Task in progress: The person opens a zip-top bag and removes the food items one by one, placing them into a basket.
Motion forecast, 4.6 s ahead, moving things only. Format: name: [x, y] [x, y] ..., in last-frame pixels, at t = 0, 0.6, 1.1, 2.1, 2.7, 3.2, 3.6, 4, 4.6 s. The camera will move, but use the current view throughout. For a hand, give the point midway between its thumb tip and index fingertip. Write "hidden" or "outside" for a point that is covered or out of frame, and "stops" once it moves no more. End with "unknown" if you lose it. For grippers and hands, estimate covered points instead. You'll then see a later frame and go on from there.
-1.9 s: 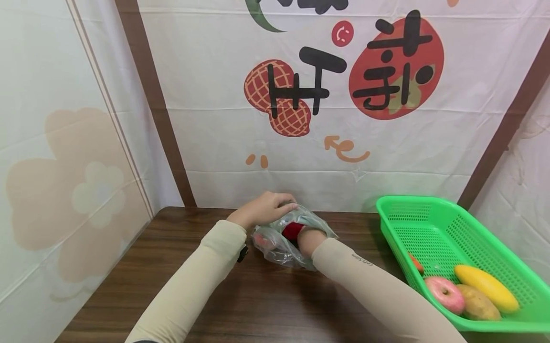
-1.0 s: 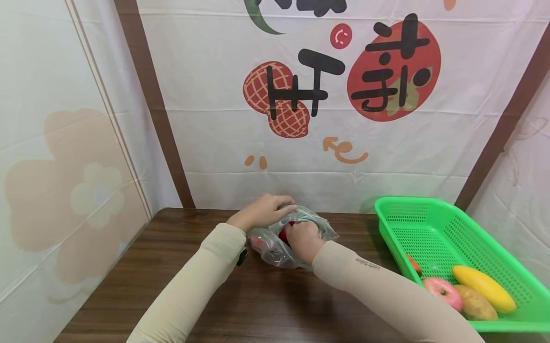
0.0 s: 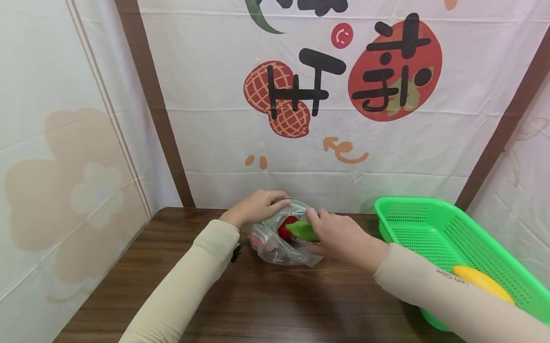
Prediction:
long green pepper: [305, 231] [330, 219] [370, 206] [419, 229] hidden hidden [417, 256] stops
right hand: [299, 234] [320, 220] [360, 209] [402, 229] unknown

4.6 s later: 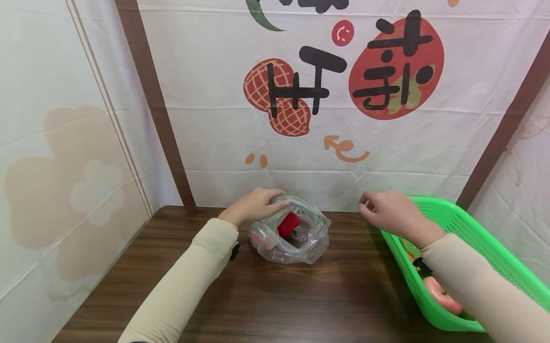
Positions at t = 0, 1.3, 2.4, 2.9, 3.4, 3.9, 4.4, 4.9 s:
clear zip-top bag with green print: [290, 232] [284, 234] [282, 234] [281, 234] [281, 235] [282, 235] [283, 235] [277, 239]
red bell pepper: [288, 225] [288, 225] [278, 221] [276, 226] [276, 227] [276, 227] [279, 226] [283, 218]
right hand: [349, 208] [275, 232] [265, 216] [264, 219] stops

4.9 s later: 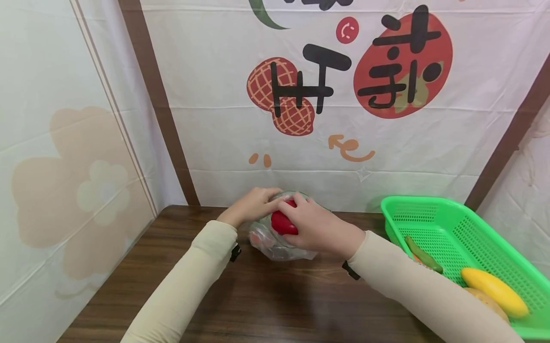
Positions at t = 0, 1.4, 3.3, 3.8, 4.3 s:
clear zip-top bag with green print: [280, 239] [290, 229] stops
red bell pepper: [285, 219] [402, 220] hidden hidden [457, 263]
right hand: [268, 224] [380, 223] unknown

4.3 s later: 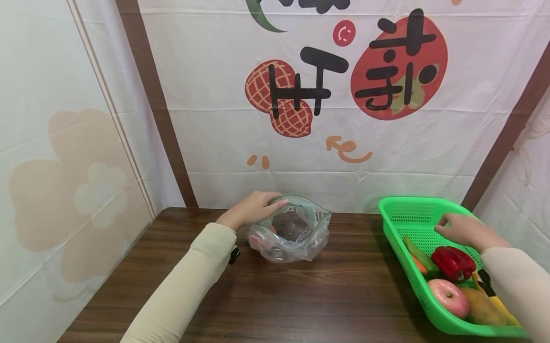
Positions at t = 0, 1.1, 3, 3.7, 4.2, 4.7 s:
clear zip-top bag with green print: [289, 231] [289, 231] [284, 235] [280, 235] stops
round pink speckled fruit: [260, 238] [260, 238] [260, 238] hidden hidden [273, 228]

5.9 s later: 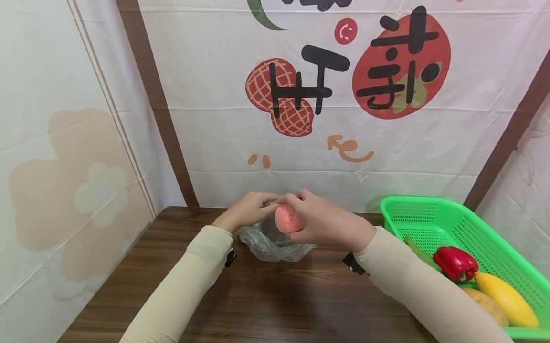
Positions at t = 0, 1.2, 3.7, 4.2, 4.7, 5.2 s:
clear zip-top bag with green print: [275, 238] [278, 232] [277, 233] [266, 232] [252, 231] [221, 229]
round pink speckled fruit: [289, 218] [402, 208] [448, 241] stops
left hand: [272, 204] [270, 206] [268, 207] [256, 206] [241, 207] [209, 205]
right hand: [274, 220] [384, 208] unknown

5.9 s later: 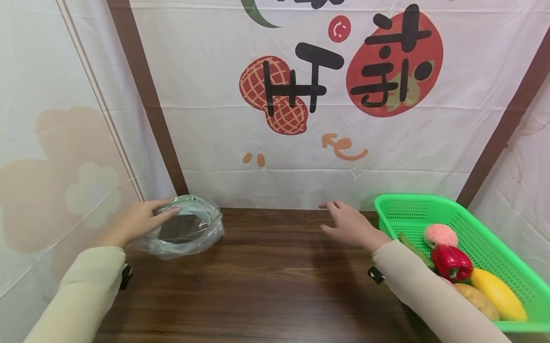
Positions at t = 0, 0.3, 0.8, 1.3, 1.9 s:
clear zip-top bag with green print: [180, 228] [175, 227] [177, 227] [177, 245] [177, 245]
left hand: [166, 206] [161, 207] [174, 201] [200, 200] [231, 200]

